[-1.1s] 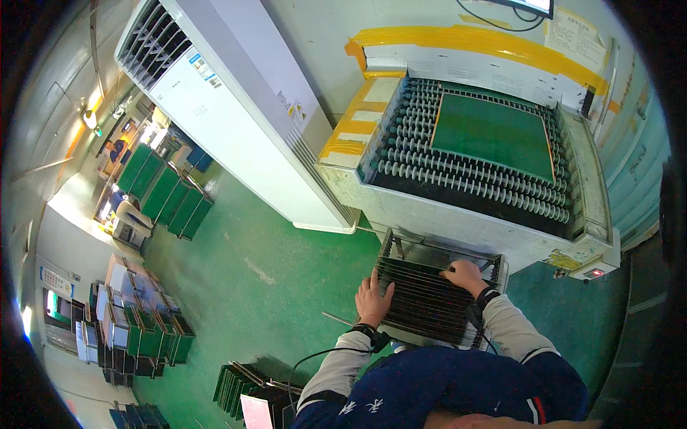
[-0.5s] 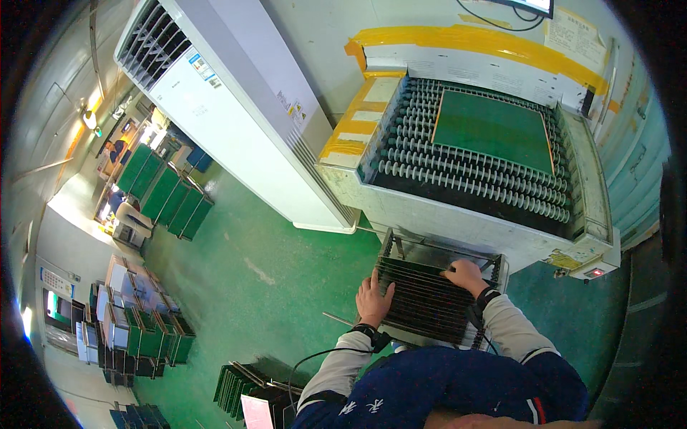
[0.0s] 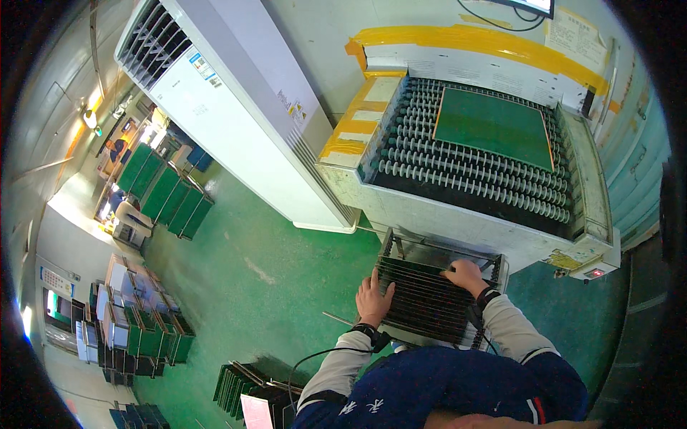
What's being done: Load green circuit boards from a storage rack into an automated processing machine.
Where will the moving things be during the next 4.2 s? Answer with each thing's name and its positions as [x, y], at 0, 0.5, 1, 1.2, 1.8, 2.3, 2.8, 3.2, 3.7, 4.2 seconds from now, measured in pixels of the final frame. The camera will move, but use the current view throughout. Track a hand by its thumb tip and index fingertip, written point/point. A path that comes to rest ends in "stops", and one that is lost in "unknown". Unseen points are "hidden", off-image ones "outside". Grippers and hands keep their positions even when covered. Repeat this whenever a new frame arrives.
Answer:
green circuit board: hidden hidden hidden hidden [424, 269] [504, 159] [482, 193] [479, 184] [480, 174] [473, 173]
right hand: [440, 275]/[453, 274] [441, 274]/[452, 273] [442, 274]/[453, 273] [442, 274]/[453, 273] [442, 272]/[451, 271] [549, 203]/[546, 207] [496, 230]/[495, 234] [476, 219]/[466, 229] [474, 209]/[461, 222] [441, 274]/[448, 268]

